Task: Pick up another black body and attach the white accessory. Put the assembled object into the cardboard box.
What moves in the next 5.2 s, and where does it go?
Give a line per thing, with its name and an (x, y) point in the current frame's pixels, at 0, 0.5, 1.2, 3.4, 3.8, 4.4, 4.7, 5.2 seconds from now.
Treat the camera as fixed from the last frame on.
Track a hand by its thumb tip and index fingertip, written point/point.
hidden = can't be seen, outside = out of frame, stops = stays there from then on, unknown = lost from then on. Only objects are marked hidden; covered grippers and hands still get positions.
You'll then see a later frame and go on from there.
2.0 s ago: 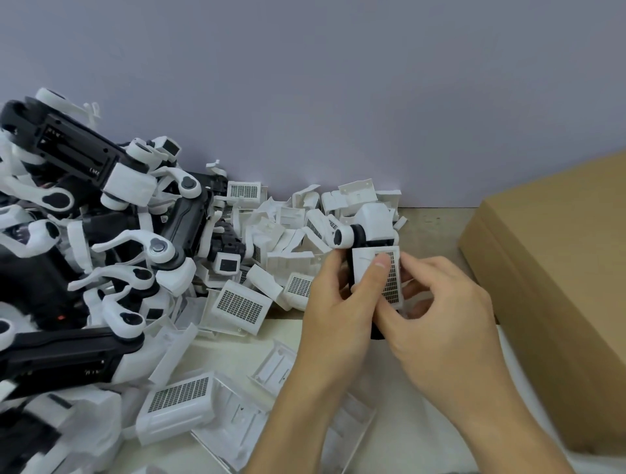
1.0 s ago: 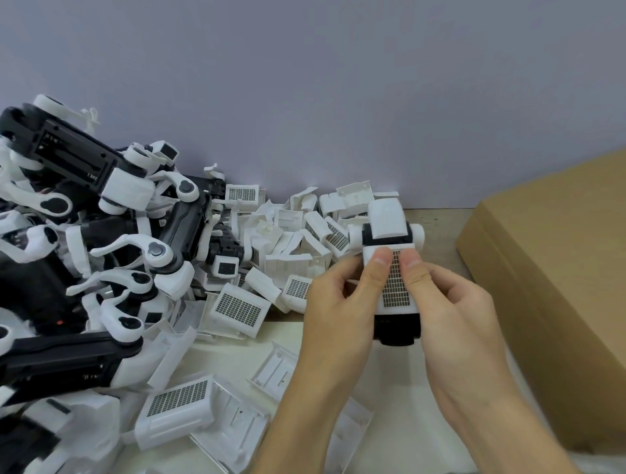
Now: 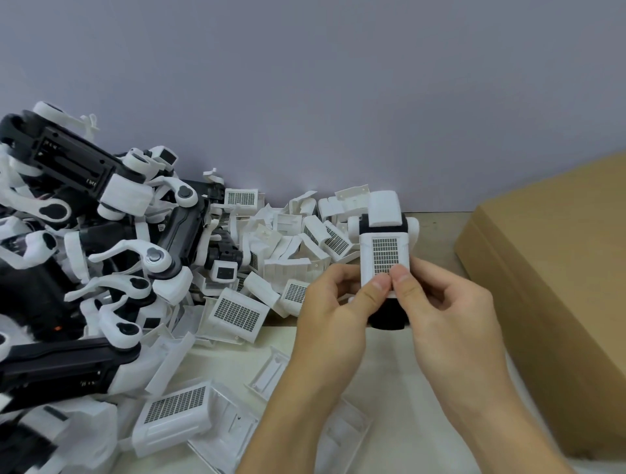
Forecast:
black and white robot dog with white vented cover: (385, 260) (356, 240) (375, 264) hidden hidden hidden hidden hidden
black robot dog body with white legs: (181, 236) (181, 236) (181, 236) (178, 219) (304, 155) (412, 274) (369, 280) (349, 255)
left hand: (388, 275)/(387, 267) (360, 234)/(359, 260) (318, 241)/(325, 221) unknown
right hand: (393, 266)/(376, 250) (353, 282)/(387, 232) (427, 287)/(398, 256) (178, 219)/(185, 237) (312, 141)/(298, 141) (433, 263)/(386, 310) (392, 280)/(393, 325) (393, 266)/(396, 287)

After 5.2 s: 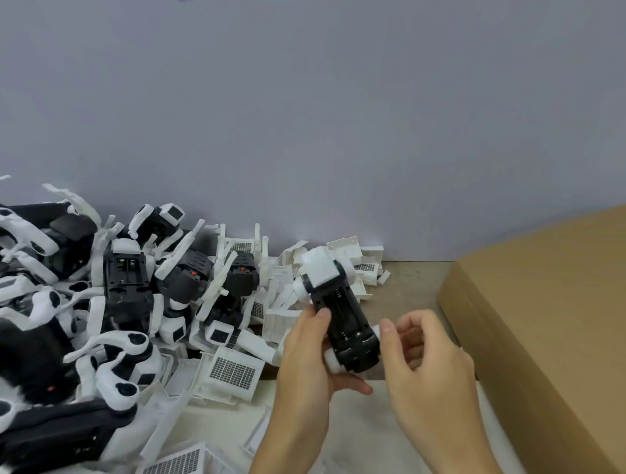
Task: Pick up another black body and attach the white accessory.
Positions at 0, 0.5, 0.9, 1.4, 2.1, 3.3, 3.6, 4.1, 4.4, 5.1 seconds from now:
black robot dog body with white legs: (341, 315) (341, 311) (348, 314) (346, 311) (392, 335) (325, 314) (330, 321) (334, 325) stops
left hand: (327, 303)/(355, 310) (334, 302)/(342, 312) (354, 312)/(361, 303) (368, 313)/(364, 295) (385, 360)/(404, 343) (296, 299)/(344, 306) (301, 300)/(347, 306) (322, 303)/(348, 304) (326, 304)/(343, 301) (321, 302)/(344, 301)
right hand: (381, 323)/(385, 344) (333, 349)/(348, 298) (326, 371)/(338, 317) (349, 370)/(348, 291) (369, 331)/(394, 297) (379, 332)/(337, 329) (336, 377)/(320, 331) (341, 367)/(329, 320) (346, 371)/(329, 321) (344, 380)/(328, 325)

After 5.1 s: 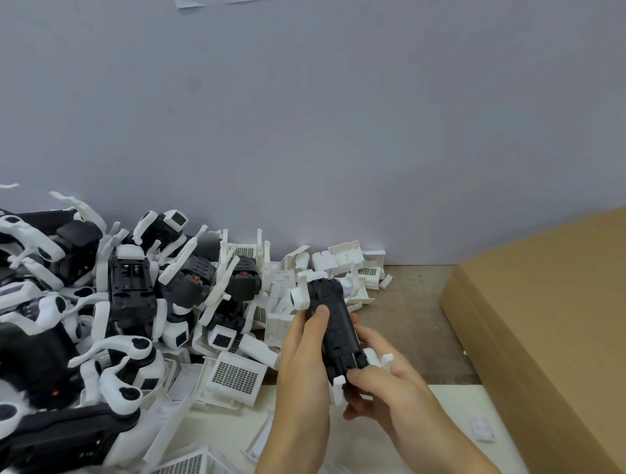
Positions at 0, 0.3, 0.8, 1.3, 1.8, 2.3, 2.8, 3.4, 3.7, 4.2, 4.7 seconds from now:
black robot dog body with white legs: (336, 328) (336, 327) (309, 317) (278, 313) (303, 315) (322, 337) (328, 329) (369, 328) (376, 329) (373, 330) (380, 329)
white vented cover: hidden hidden outside outside (398, 338) (403, 327) (414, 321) (373, 341) (378, 342) (379, 340) (384, 336)
left hand: (323, 306)/(345, 306) (326, 305)/(344, 306) (293, 297)/(306, 290) (262, 296)/(280, 289) (296, 298)/(301, 293) (320, 320)/(338, 322) (357, 319)/(349, 323) (346, 305)/(378, 306) (370, 318)/(386, 310) (354, 310)/(381, 308) (366, 314)/(392, 317)
right hand: (346, 385)/(330, 329) (348, 380)/(329, 325) (344, 398)/(330, 337) outside/(305, 455) (410, 303)/(388, 351) (414, 304)/(386, 320) (377, 319)/(389, 299) (342, 339)/(350, 280) (348, 336)/(368, 271) (352, 332)/(357, 310) (347, 324)/(379, 276)

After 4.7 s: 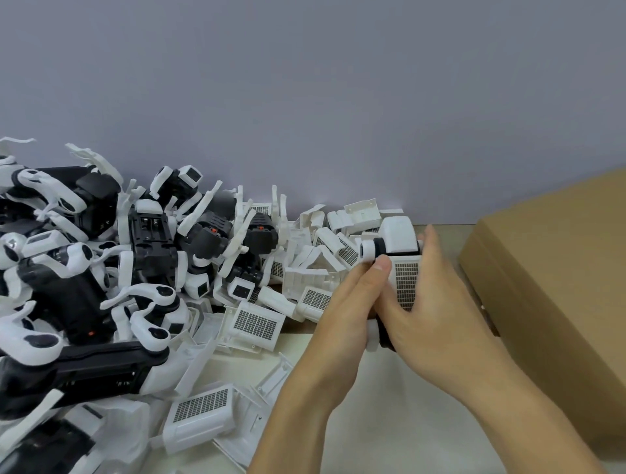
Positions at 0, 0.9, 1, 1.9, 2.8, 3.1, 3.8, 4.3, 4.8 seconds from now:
black robot dog body with white legs: (399, 279) (385, 280) (387, 281) (382, 268) (415, 257) (405, 280) (401, 283) (396, 267) (393, 274)
white vented cover: (404, 283) (384, 283) (385, 284) (381, 264) (412, 246) (420, 264) (406, 272) (411, 258) hidden
left hand: (385, 263)/(412, 268) (372, 253)/(395, 272) (373, 251)/(394, 280) (375, 267)/(392, 257) (335, 251)/(359, 263) (346, 247)/(358, 225) (343, 251)/(362, 254) (344, 241)/(355, 242) (338, 244)/(383, 252)
right hand: (367, 271)/(399, 227) (395, 249)/(363, 276) (395, 249)/(366, 278) (393, 261)/(368, 253) (419, 256)/(415, 249) (437, 265)/(433, 303) (427, 307)/(404, 257) (398, 296)/(392, 270) (398, 305)/(371, 302)

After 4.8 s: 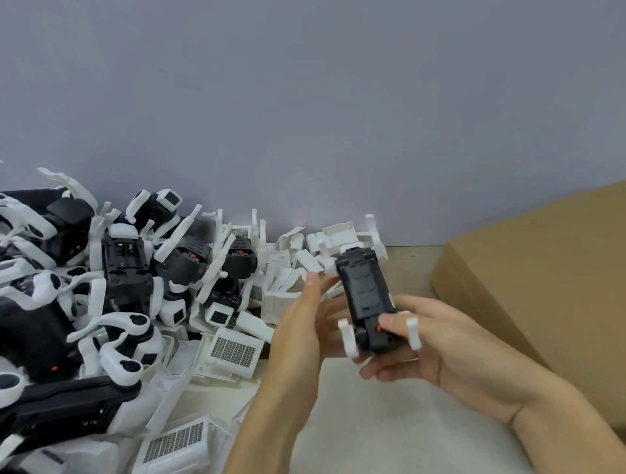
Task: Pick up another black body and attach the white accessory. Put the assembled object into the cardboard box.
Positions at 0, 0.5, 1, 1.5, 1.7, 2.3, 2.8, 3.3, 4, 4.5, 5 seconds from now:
black robot dog body with white legs: (240, 257) (240, 257) (240, 257) (255, 247) (294, 233) (357, 282) (330, 294) (347, 297) (351, 300) (378, 307) (385, 309)
left hand: (315, 270)/(358, 276) (329, 292)/(353, 292) (328, 309)/(347, 305) (316, 309)/(334, 302) (316, 310)/(328, 303) (329, 279)/(375, 295) (356, 278)/(345, 280) (339, 299)/(347, 293) (357, 302)/(362, 292) (366, 332)/(410, 281) (358, 337)/(389, 294)

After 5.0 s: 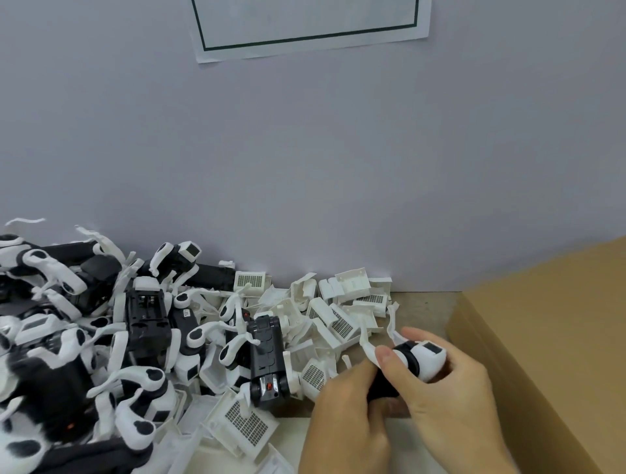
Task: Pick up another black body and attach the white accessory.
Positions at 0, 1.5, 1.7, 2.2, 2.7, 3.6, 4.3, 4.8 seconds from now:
black robot dog body with white legs: (399, 369) (351, 356) (348, 355) (348, 358) (348, 355) (349, 358) (338, 349) (265, 337)
left hand: (373, 398)/(403, 352) (322, 344)/(353, 339) (319, 342)/(351, 335) (320, 342)/(346, 334) (320, 341)/(345, 329) (320, 340)/(346, 333) (314, 331)/(351, 337) (242, 317)/(279, 305)
right hand: (378, 365)/(392, 334) (355, 396)/(349, 369) (352, 393)/(346, 377) (362, 401)/(342, 382) (359, 393)/(339, 375) (358, 391)/(339, 378) (370, 400)/(338, 378) (315, 441)/(296, 401)

